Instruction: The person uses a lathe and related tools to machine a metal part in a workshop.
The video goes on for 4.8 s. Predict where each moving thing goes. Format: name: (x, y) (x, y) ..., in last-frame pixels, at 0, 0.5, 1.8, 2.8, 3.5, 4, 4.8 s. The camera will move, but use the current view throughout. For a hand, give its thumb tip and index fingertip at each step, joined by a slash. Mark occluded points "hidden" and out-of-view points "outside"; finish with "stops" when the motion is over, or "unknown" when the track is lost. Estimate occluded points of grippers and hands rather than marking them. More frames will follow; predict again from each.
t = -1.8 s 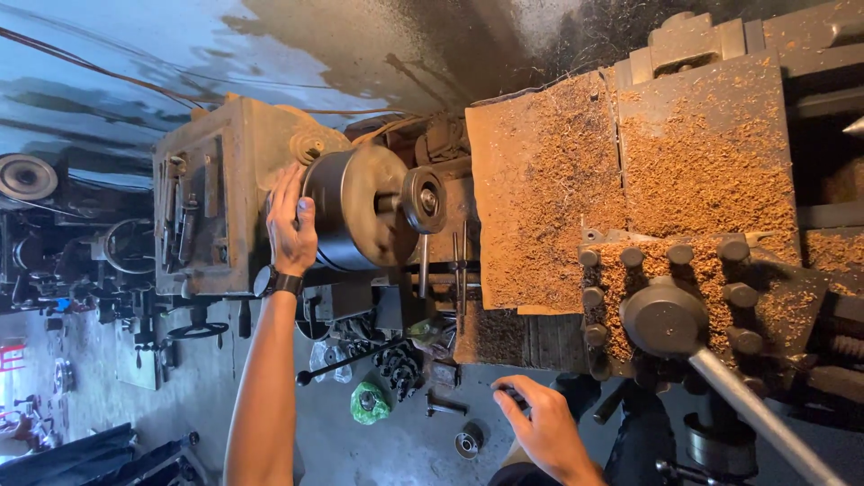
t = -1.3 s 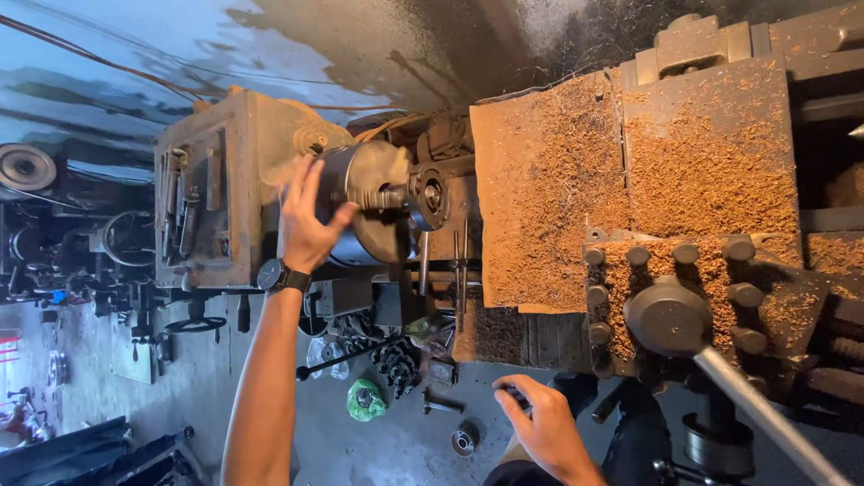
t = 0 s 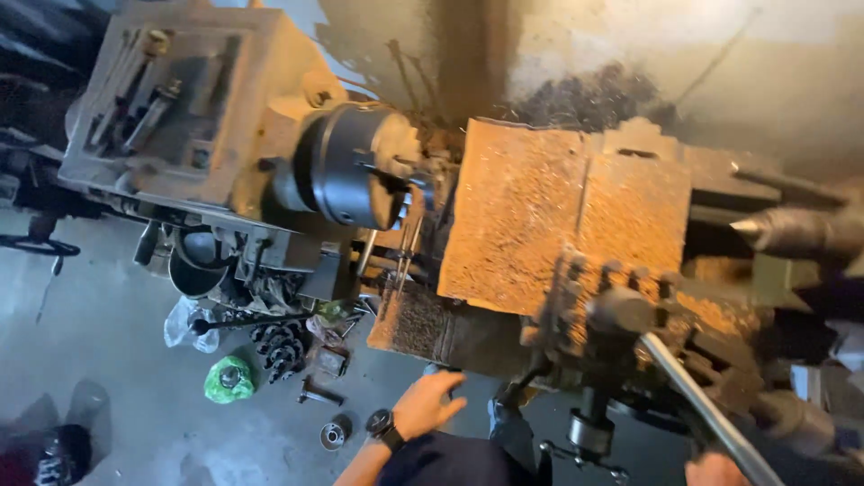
short bored metal cylinder: hidden hidden (435, 153) (426, 339) stops
metal disc workpiece on a shaft: (435, 186) (435, 186) (449, 195) (418, 197) stops
left hand: (462, 401)/(462, 377) (456, 274)/(454, 252) (473, 231)/(470, 210) (258, 264)/(251, 283) (250, 280)/(246, 265) (317, 264)/(314, 250) (341, 256)/(341, 243)

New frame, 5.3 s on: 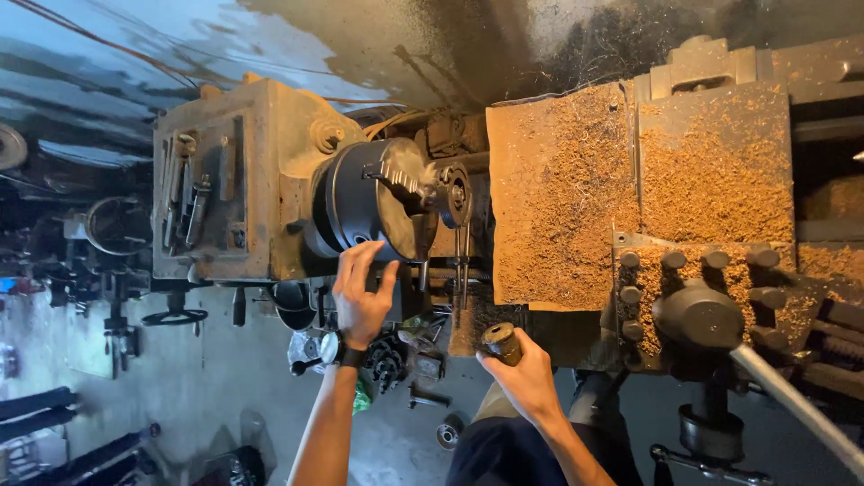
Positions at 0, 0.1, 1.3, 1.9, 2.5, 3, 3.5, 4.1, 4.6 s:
short bored metal cylinder: (501, 344) (505, 341) (442, 156) (466, 305) (477, 333) (478, 333) (478, 338) (711, 435) hidden
chip-covered lathe carriage: (640, 189) (640, 189) (640, 189) (640, 189) (640, 189) (640, 189) (640, 189) (640, 189) (598, 175)
black carriage handwheel: hidden hidden hidden hidden hidden hidden hidden (795, 374) (772, 359)
left hand: (392, 262)/(380, 244) (402, 264)/(392, 246) (486, 212)/(484, 195) (343, 305)/(333, 305) (326, 304)/(322, 316) (319, 306)/(294, 298) (343, 298)/(322, 284) (511, 368)/(513, 358) (525, 383)/(528, 372)
right hand: (483, 356)/(490, 342) (485, 353)/(493, 340) (466, 170)/(429, 131) (446, 315)/(460, 308) (456, 343)/(468, 329) (457, 344)/(469, 332) (459, 350)/(470, 336) (689, 441)/(703, 412) (770, 352)/(777, 332)

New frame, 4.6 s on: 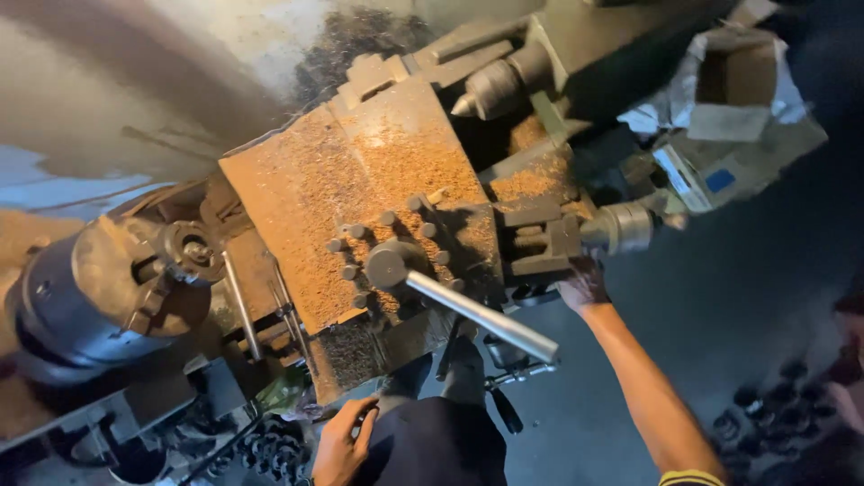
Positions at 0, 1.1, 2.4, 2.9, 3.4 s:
chip-covered lathe carriage: (358, 196) (339, 225) stops
black carriage handwheel: (553, 283) (571, 293) (571, 293) hidden hidden
left hand: (375, 412)/(375, 399) (380, 408)/(382, 400) (408, 415)/(398, 396) (397, 415)/(391, 399) (169, 450)/(142, 469)
right hand: (556, 277)/(553, 260) (600, 410)/(627, 401) (552, 264)/(569, 222) unknown

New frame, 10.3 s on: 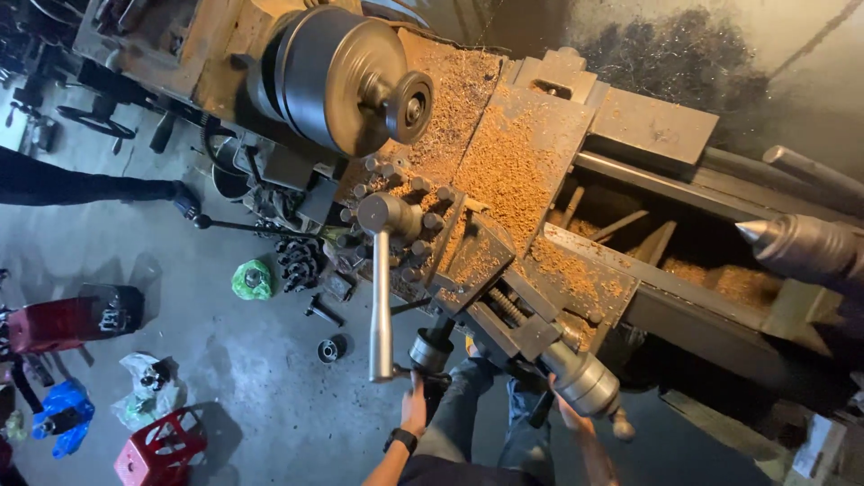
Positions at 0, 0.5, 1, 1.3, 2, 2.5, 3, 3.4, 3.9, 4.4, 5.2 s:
lathe tool post with long silver handle: (379, 213) (379, 213) (379, 213) (379, 213) (379, 213) (379, 213) (379, 213) (379, 213) (379, 213) (400, 175) (408, 193)
chip-covered lathe carriage: (489, 155) (491, 155) (489, 160) (490, 156) (488, 150) (477, 151) (475, 144) (477, 144) (445, 134) stops
black carriage handwheel: (533, 385) (525, 372) (522, 373) (529, 362) (518, 356) (511, 356) (514, 349) (507, 352) hidden hidden hidden
small lathe switch lever: hidden hidden hidden hidden hidden hidden hidden hidden (231, 162) (253, 139) hidden
left hand: (424, 391)/(415, 366) (518, 388)/(492, 363) (507, 340)/(499, 333) (513, 348)/(494, 340) (506, 341)/(492, 332) (500, 341)/(487, 333) (517, 342)/(479, 328) (495, 332)/(485, 326) (392, 303)/(389, 295) (271, 161)/(265, 145) (328, 11)/outside
right hand: (618, 414)/(619, 410) (544, 374)/(544, 369) (548, 387)/(559, 358) (530, 376)/(550, 367) (522, 373)/(532, 364) (530, 375)/(541, 356) (514, 361)/(539, 353) (517, 368)/(528, 355) (449, 371)/(476, 346) (277, 234)/(307, 193) (308, 231)/(342, 212)

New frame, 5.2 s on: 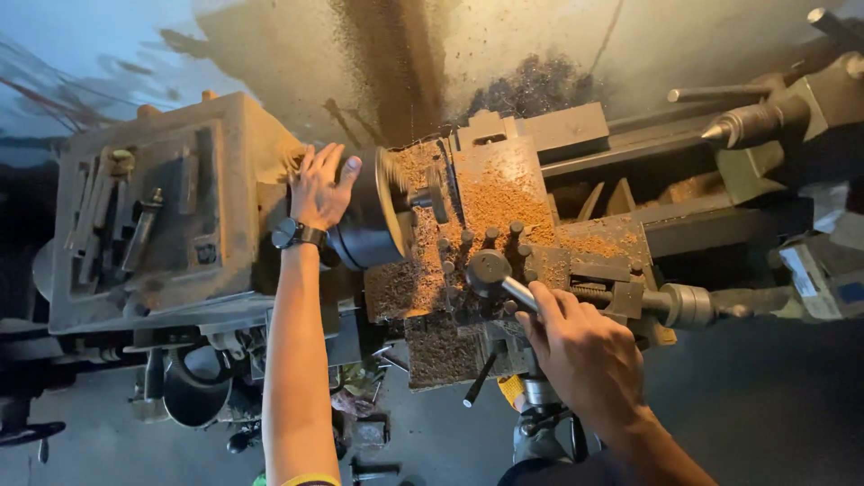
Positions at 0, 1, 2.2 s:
lathe tool post with long silver handle: (489, 270) (495, 273) (500, 249)
left hand: (358, 164)/(341, 146) (354, 151)/(338, 148) (326, 200)/(306, 181)
right hand: (520, 320)/(539, 284) (514, 320)/(532, 289) (506, 322)/(515, 289)

